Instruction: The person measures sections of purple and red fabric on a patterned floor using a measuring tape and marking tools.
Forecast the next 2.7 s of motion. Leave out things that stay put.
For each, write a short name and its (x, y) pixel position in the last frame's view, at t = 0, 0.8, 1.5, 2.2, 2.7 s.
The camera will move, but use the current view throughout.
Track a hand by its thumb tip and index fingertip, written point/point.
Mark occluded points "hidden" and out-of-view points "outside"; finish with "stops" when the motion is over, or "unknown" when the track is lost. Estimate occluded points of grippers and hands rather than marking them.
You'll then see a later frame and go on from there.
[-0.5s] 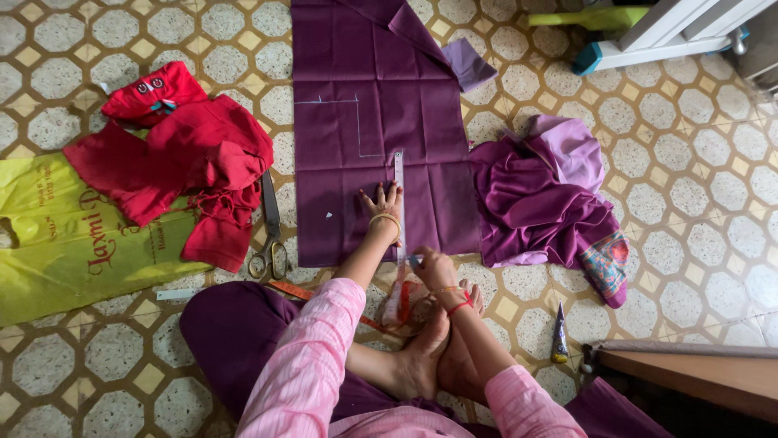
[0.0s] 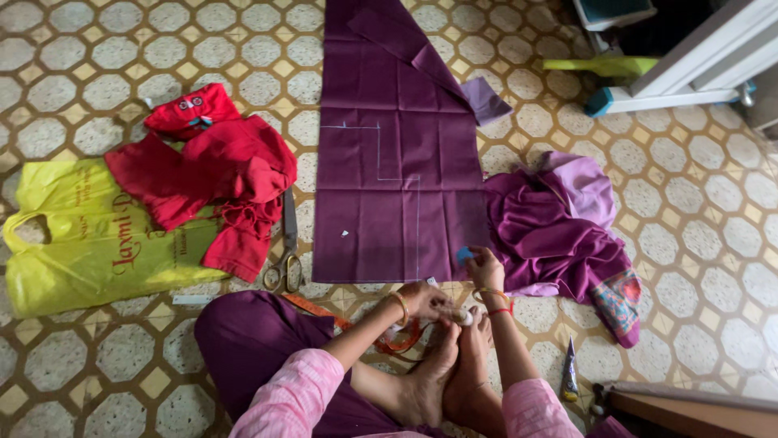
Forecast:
orange and white measuring tape: (395, 335) (401, 333) (406, 329) (417, 308) (356, 331)
left hand: (445, 314)/(448, 304) (338, 233)/(319, 221) (412, 225)/(400, 192) (437, 201)/(426, 205) (352, 231)/(352, 233)
right hand: (466, 258)/(469, 248) (438, 269)/(452, 270) (438, 284)/(446, 280) (442, 229)/(447, 228) (374, 235)/(383, 230)

